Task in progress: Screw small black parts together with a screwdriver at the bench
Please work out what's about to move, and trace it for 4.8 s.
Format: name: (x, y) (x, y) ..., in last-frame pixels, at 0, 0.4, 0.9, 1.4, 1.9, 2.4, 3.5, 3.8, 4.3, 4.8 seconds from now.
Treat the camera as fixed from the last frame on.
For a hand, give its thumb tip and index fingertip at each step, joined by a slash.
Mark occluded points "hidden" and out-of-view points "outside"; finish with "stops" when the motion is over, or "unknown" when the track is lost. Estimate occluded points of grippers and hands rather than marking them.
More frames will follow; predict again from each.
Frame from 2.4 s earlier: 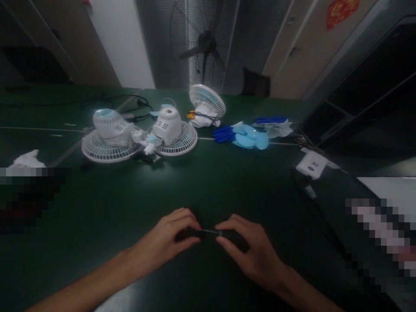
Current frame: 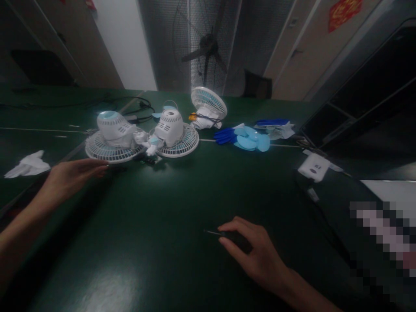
right hand: (224, 239)/(219, 233) (224, 240)/(220, 234) (224, 240)/(219, 234) (224, 240)/(219, 234) (224, 240)/(219, 235) (224, 240)/(220, 235) (224, 244)/(217, 240) (224, 245)/(216, 239) (223, 246)/(215, 241) (223, 235)/(220, 229)

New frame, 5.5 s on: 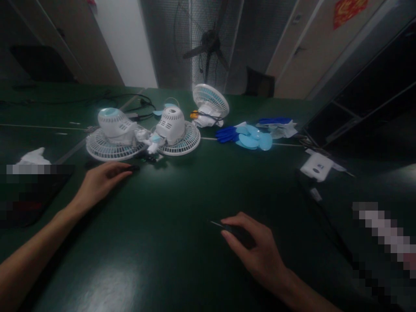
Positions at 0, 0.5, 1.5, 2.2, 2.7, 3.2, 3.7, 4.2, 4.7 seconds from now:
left hand: (134, 174)/(132, 167) (114, 165)/(113, 159) unknown

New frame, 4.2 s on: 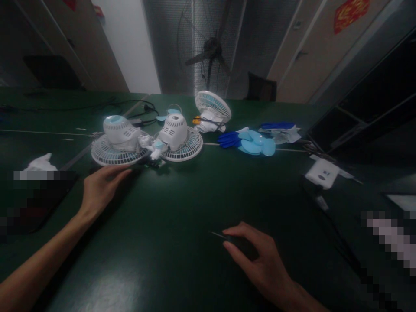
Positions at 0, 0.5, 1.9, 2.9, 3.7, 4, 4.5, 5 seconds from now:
black-handled screwdriver: (235, 240) (235, 240) (226, 251) (232, 247) stops
small black plastic part: hidden (133, 172) (192, 239) (193, 235) (124, 175) (124, 175) hidden hidden
left hand: (130, 173)/(129, 166) (135, 174)/(133, 170) (201, 246)/(205, 238) (187, 235)/(199, 234) unknown
right hand: (229, 244)/(224, 237) (229, 243)/(224, 236) (223, 253)/(217, 248) (226, 248)/(222, 244) stops

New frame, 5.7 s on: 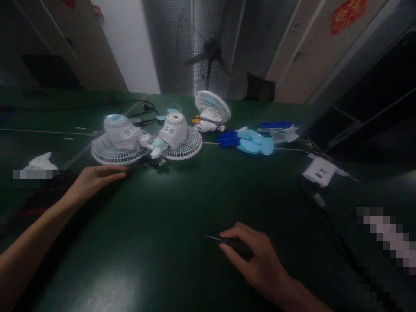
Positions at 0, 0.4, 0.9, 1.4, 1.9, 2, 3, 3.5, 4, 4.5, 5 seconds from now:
small black plastic part: hidden hidden hidden hidden (150, 185) (182, 212) (194, 241) (196, 238) (136, 173) (134, 172) hidden
left hand: (124, 176)/(125, 169) (124, 175)/(123, 169) (126, 174)/(123, 169) (126, 177)/(125, 170) (146, 192)/(152, 187) (174, 220)/(183, 217) (205, 249)/(209, 243) (194, 242)/(202, 239) (136, 178)/(134, 170) (125, 173)/(123, 170) (135, 172)/(133, 166)

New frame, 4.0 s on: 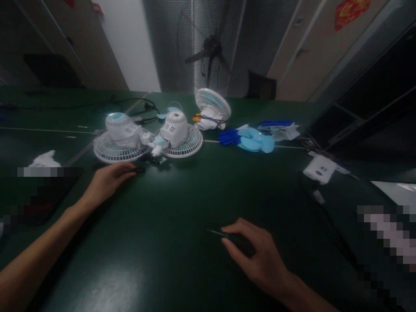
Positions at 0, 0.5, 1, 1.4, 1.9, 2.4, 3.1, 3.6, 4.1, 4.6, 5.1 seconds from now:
black-handled screwdriver: (232, 237) (233, 238) (232, 238) (232, 237) (232, 238) (231, 238) (231, 243) (237, 234) (231, 244) (226, 241) (226, 246)
small black plastic part: hidden hidden hidden hidden (139, 171) (162, 186) (192, 235) (195, 237) (192, 238) stops
left hand: (138, 175)/(135, 168) (127, 170)/(125, 167) (136, 169)/(134, 163) (138, 170)/(136, 164) (140, 172)/(138, 167) (164, 192)/(168, 188) (198, 240)/(205, 236) (203, 247)/(209, 238) (201, 244)/(206, 238) stops
right hand: (227, 241)/(223, 235) (227, 242)/(223, 235) (228, 241)/(223, 235) (227, 242)/(223, 235) (227, 241)/(223, 236) (227, 243)/(222, 236) (227, 246)/(220, 242) (230, 238)/(226, 232) (227, 246)/(222, 244) (222, 244)/(217, 242) (222, 248)/(217, 246)

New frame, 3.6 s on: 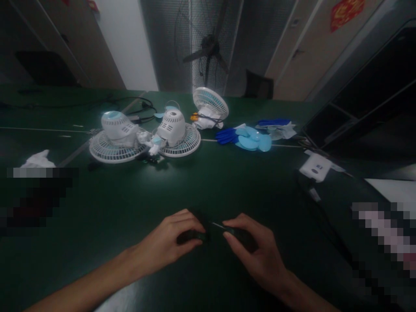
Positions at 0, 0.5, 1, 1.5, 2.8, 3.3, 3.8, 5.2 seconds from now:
black-handled screwdriver: (234, 231) (228, 242) (223, 239) (224, 243) (229, 235) stops
left hand: (200, 245)/(207, 236) (199, 242)/(204, 237) (198, 240)/(201, 236) (198, 243)/(203, 238) (127, 175)/(124, 167) (122, 171)/(117, 169) (129, 169)/(128, 163) unknown
right hand: (228, 236)/(224, 230) (225, 244)/(219, 242) (220, 242)/(214, 240) (220, 246)/(215, 244) (224, 237)/(219, 233) stops

